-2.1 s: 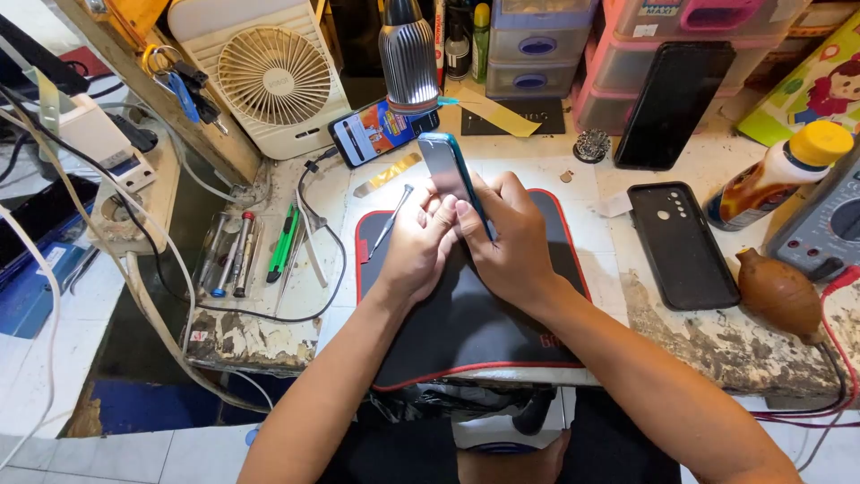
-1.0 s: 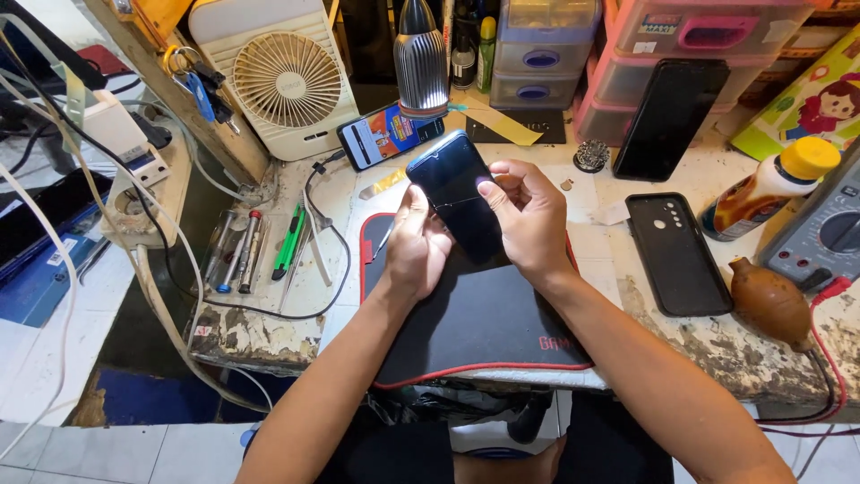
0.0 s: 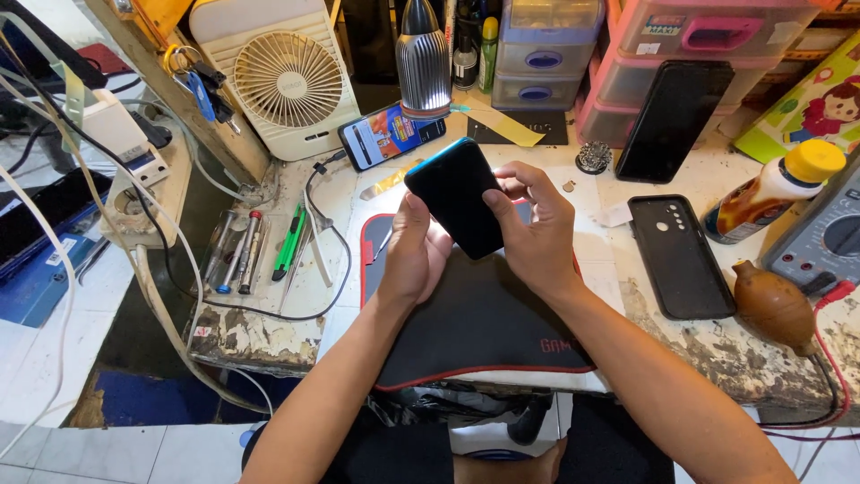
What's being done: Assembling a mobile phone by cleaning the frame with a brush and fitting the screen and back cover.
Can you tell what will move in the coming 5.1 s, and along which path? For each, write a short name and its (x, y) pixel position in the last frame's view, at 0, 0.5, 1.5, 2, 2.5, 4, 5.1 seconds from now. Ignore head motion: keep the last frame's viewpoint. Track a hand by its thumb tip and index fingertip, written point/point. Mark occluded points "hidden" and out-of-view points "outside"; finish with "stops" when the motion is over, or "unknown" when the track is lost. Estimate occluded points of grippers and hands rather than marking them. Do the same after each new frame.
blue smartphone: (461, 196) (461, 196) (457, 196) (457, 199) (457, 196) (461, 198) (477, 222)
left hand: (405, 193)/(439, 158) (404, 192)/(438, 157) (403, 191)/(436, 155) (402, 192)/(434, 156) (403, 191)/(435, 154) (416, 184)/(435, 147) (474, 219)/(443, 166)
right hand: (487, 189)/(498, 170) (490, 186)/(503, 171) (487, 190)/(499, 175) (487, 190)/(497, 175) (486, 189)/(499, 172) (487, 186)/(496, 169) (463, 206)/(455, 210)

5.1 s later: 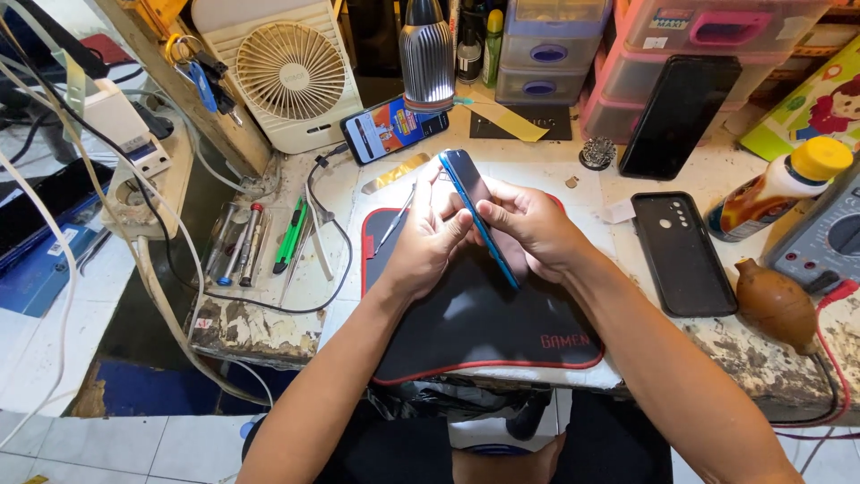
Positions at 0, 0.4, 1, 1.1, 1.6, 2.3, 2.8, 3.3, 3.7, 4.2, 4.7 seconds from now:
blue smartphone: (478, 215) (481, 211) (509, 191) (507, 189) (509, 191) (512, 190) (519, 181) (501, 173) (503, 164) (494, 156) (494, 153)
left hand: (476, 212)/(446, 159) (471, 205)/(449, 158) (437, 160)/(433, 130) (438, 161)/(436, 133) (437, 156)/(429, 135) (438, 163)/(445, 145) (470, 160)/(490, 165) (479, 180)/(487, 184) (476, 174)/(487, 155) (468, 166)/(478, 147) (472, 166)/(481, 144)
right hand: (465, 199)/(457, 203) (475, 196)/(464, 181) (507, 169)/(506, 185) (504, 169)/(501, 184) (504, 171)/(494, 178) (505, 172)/(497, 162) (541, 155)/(529, 143) (524, 159)/(520, 132) (506, 194)/(503, 159) (528, 170)/(528, 136) (528, 165)/(529, 129)

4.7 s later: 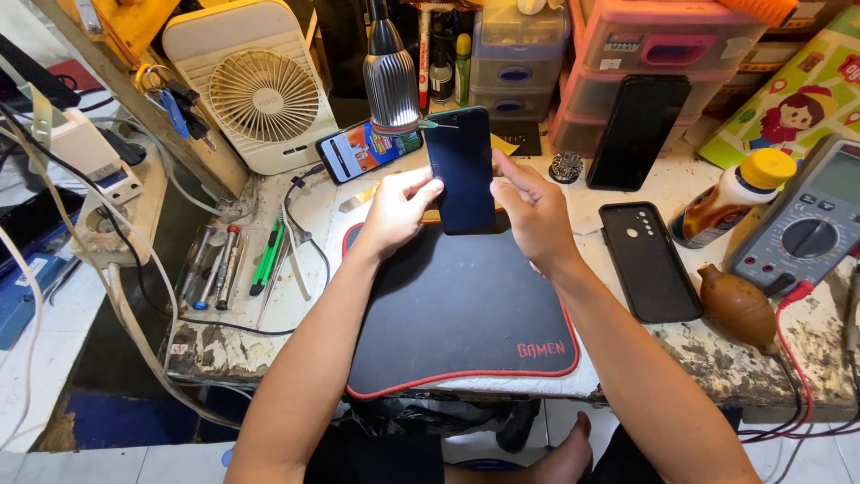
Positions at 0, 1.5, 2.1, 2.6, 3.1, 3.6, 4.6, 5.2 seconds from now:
blue smartphone: (462, 171) (474, 229) (507, 212) (510, 208) (501, 211) (498, 209) (479, 212) (481, 213)
small SIM card tray: (432, 193) (432, 193) (432, 193) (430, 188) (425, 160) (442, 172) (431, 165) (440, 165)
left hand: (443, 183)/(451, 162) (467, 238)/(480, 179) (382, 169)/(386, 167) (430, 192)/(426, 193) (426, 171)/(428, 146) (447, 170)/(437, 157) (439, 166)/(426, 158) (440, 166)/(435, 157)
right hand: (494, 182)/(494, 148) (487, 199)/(484, 157) (513, 176)/(508, 163) (514, 172)/(511, 161) (508, 171)/(504, 163) (507, 169)/(505, 160) (491, 176)/(494, 165) (495, 175)/(498, 166)

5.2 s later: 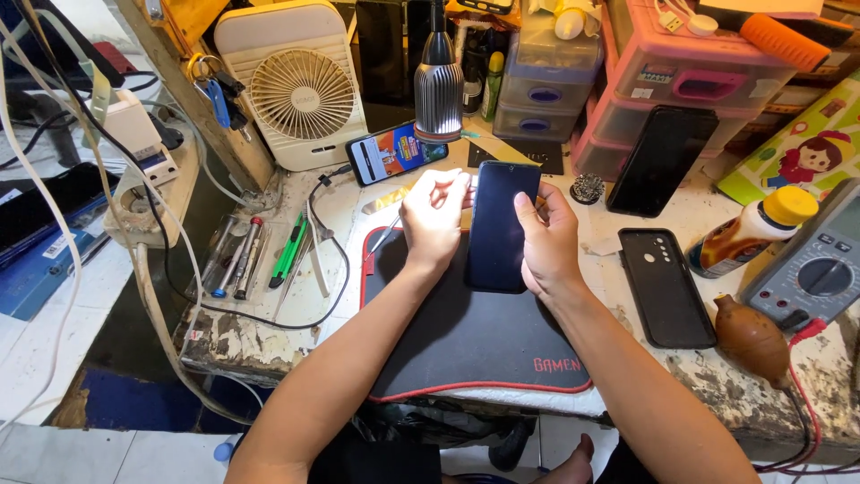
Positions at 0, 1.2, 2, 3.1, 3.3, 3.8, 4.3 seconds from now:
blue smartphone: (503, 227) (514, 230) (519, 239) (517, 244) (517, 244) (518, 246) (516, 239)
left hand: (468, 179)/(463, 170) (504, 209)/(503, 187) (508, 210)/(509, 197) (508, 240)/(504, 178) (510, 240)/(504, 178) (510, 238)/(502, 177) (512, 246)/(499, 161)
right hand: (520, 192)/(523, 183) (528, 192)/(526, 179) (521, 190)/(502, 195) (508, 231)/(487, 195) (509, 231)/(491, 192) (509, 230)/(489, 197) (518, 236)/(497, 204)

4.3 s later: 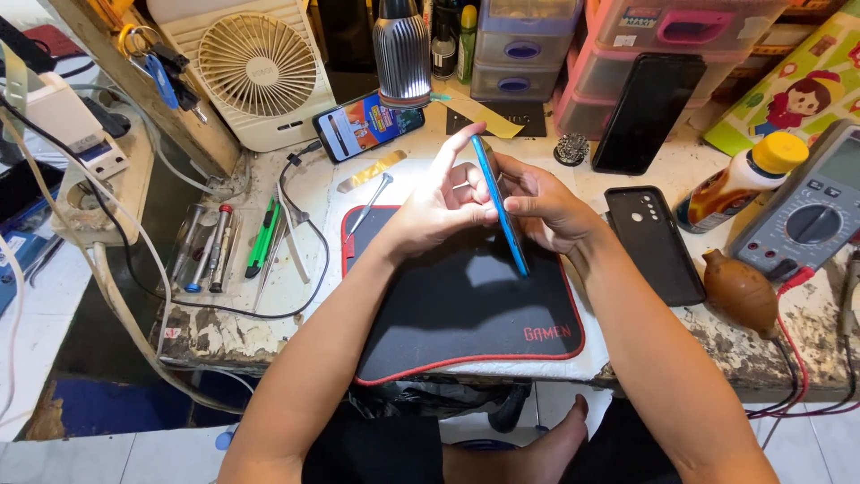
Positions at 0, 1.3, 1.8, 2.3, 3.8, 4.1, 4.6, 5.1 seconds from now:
blue smartphone: (500, 206) (507, 211) (510, 203) (500, 178) (468, 150) (468, 150) (468, 150) (467, 163)
left hand: (496, 214)/(477, 123) (501, 201)/(470, 135) (480, 177)/(459, 126) (481, 179)/(493, 161) (447, 149)/(453, 121) (448, 148)/(455, 120) (449, 148)/(452, 117) (441, 151)/(452, 124)
right hand: (500, 203)/(478, 170) (492, 167)/(468, 189) (503, 155)/(466, 176) (551, 133)/(535, 107) (501, 169)/(505, 133) (497, 173)/(502, 134) (498, 170)/(502, 132) (476, 186)/(481, 169)

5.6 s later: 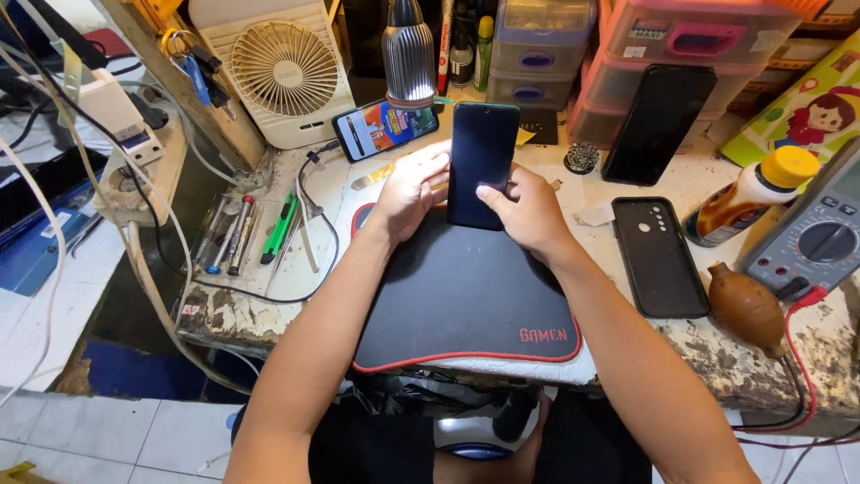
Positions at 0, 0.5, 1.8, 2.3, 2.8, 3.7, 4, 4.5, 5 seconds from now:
blue smartphone: (481, 165) (518, 156) (429, 170) (430, 167) (425, 167) (484, 231) stops
black phone case: (660, 255) (660, 255) (660, 255) (660, 255) (655, 260) (557, 183) (454, 190) (405, 194) (427, 190)
left hand: (453, 150)/(460, 136) (296, 104)/(322, 118) (417, 133)/(466, 161) (404, 136)/(464, 155) (405, 132)/(456, 154) (491, 270)/(493, 207) (455, 155)/(504, 175) (388, 122)/(454, 150) (393, 132)/(427, 155)
right hand: (477, 186)/(485, 181) (531, 155)/(525, 155) (581, 213)/(581, 197) (645, 202)/(637, 194) (642, 221)/(645, 218) (561, 171)/(566, 171) (449, 205)/(453, 189) (304, 236)/(317, 236) (303, 216)/(319, 209)

